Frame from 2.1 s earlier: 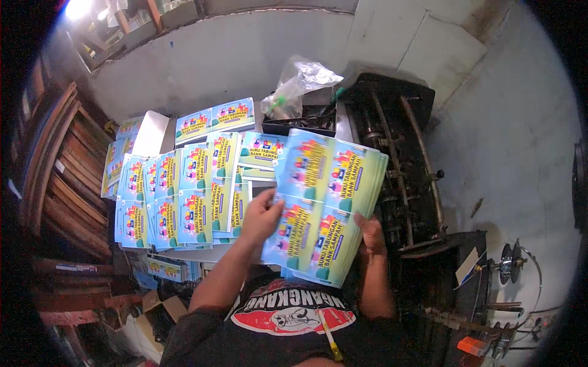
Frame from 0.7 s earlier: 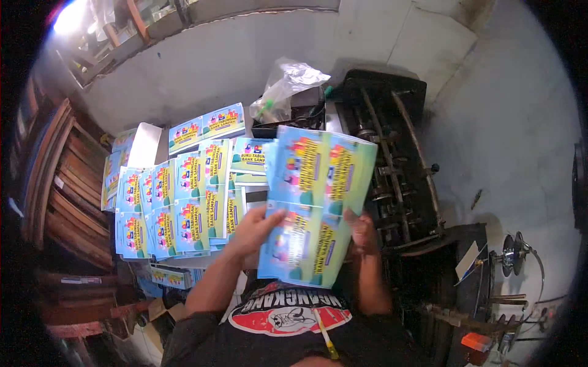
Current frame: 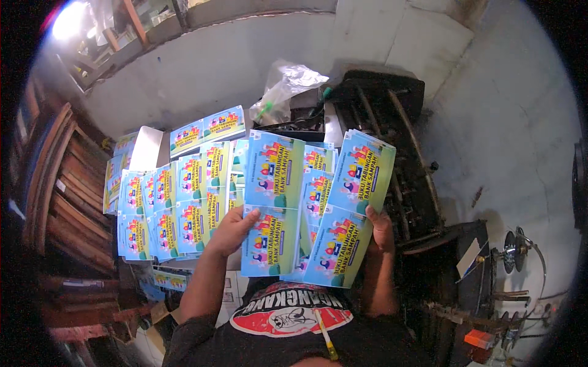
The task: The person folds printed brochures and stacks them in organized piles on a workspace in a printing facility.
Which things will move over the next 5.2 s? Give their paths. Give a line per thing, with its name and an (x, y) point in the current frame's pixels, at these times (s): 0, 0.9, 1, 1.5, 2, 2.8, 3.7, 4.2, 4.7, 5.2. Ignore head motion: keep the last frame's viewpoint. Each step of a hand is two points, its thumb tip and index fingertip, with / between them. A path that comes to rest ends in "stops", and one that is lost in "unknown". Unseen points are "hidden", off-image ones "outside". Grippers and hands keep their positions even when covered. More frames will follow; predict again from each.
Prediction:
thick stack of blue brochures: (273, 206) (221, 180) (245, 193) (278, 218) (305, 208) (313, 222) (315, 222) (318, 218) (275, 211) (311, 216)
small stack of blue brochures: (350, 211) (344, 216) (345, 216) (328, 218) (376, 223) hidden hidden hidden (352, 220) hidden
left hand: (256, 211)/(265, 212) (204, 177)/(208, 186) (231, 196)/(228, 196) (272, 214)/(259, 198) (294, 201)/(293, 192) (294, 215)/(283, 200) (296, 215)/(294, 226) (288, 209)/(290, 217) (269, 201)/(273, 204) (291, 215)/(294, 213)
right hand: (365, 207)/(361, 198) (358, 212)/(352, 204) (359, 210)/(353, 202) (342, 209)/(337, 202) (391, 222)/(379, 208) (330, 219)/(325, 212) (338, 225)/(334, 210) (344, 225)/(338, 209) (360, 223)/(356, 208) (329, 218)/(323, 208)

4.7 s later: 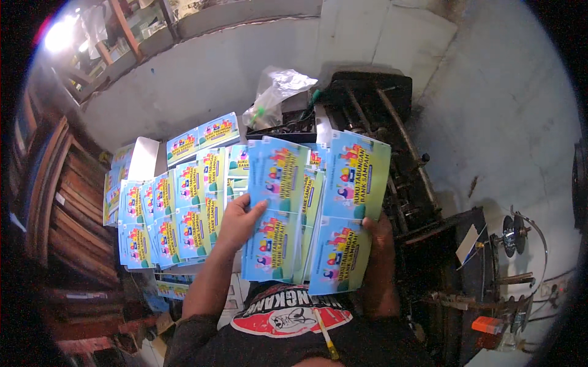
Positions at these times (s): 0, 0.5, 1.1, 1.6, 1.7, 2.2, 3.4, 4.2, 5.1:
thick stack of blue brochures: (274, 211) (308, 214) (308, 216) (303, 215) (300, 214) (313, 218) (295, 189) (251, 178) (283, 224)
left hand: (267, 202)/(272, 204) (289, 214)/(292, 212) (290, 217)/(288, 208) (288, 218)/(283, 207) (280, 217)/(275, 206) (310, 222)/(295, 203) (273, 218)/(276, 177) (243, 177)/(240, 168) (277, 227)/(288, 198)
right hand: (357, 219)/(353, 205) (326, 216)/(320, 207) (328, 216)/(323, 206) (324, 212)/(319, 202) (335, 207)/(333, 202) (326, 215)/(349, 193) (338, 229)/(366, 200) (334, 272)/(333, 259) (385, 219)/(378, 194)

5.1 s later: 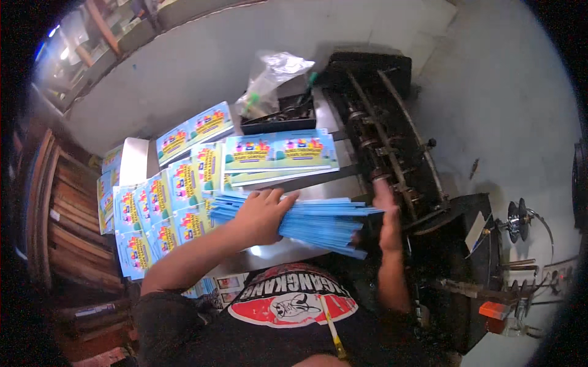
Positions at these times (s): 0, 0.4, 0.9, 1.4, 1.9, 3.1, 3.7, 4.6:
thick stack of blue brochures: (292, 222) (299, 229) (287, 239) (295, 240) (295, 245) (285, 225) (286, 230) (287, 237)
left hand: (286, 225)/(296, 194) (298, 255)/(297, 208) (199, 229)/(219, 211) (196, 229)/(225, 214) (249, 279)/(226, 231) (239, 241)/(232, 220) (245, 238)/(234, 215) (242, 235)/(234, 219)
right hand: (398, 212)/(388, 184) (392, 194)/(363, 190) (377, 205)/(341, 194) (386, 211)/(356, 198) (345, 270)/(358, 213) (333, 234)/(343, 205) (336, 230)/(337, 214) (342, 228)/(340, 215)

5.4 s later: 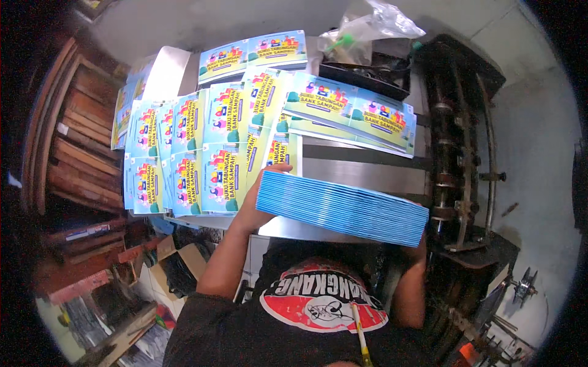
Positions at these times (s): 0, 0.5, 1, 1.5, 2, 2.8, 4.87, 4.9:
thick stack of blue brochures: (342, 208) (329, 199) (341, 200) (335, 209) (336, 196) (328, 201) (329, 211) (330, 211)
left hand: (291, 201)/(286, 173) (276, 190)/(271, 165) (299, 175)/(295, 153) (322, 181)/(311, 161) (332, 176)/(316, 155) (314, 176)/(303, 153) (299, 202)/(340, 194) (299, 203)/(340, 194)
right hand: (396, 226)/(405, 208) (378, 220)/(390, 196) (371, 236)/(381, 219) (298, 174)/(300, 130) (347, 199)/(358, 160) (351, 226)/(374, 195) (344, 252)/(354, 228) (343, 252)/(355, 226)

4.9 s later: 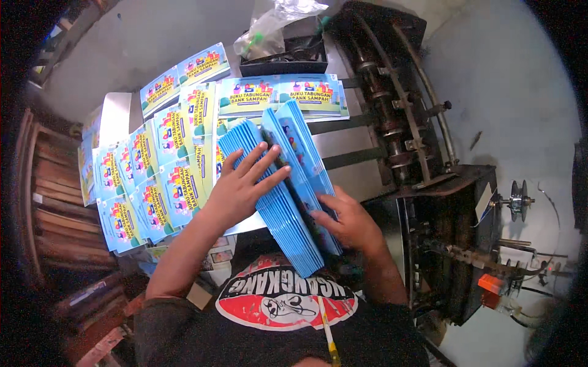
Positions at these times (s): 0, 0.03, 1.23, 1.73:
right hand: (309, 221)/(313, 197) (308, 221)/(313, 195) (298, 233)/(309, 195) (300, 223)/(302, 204)

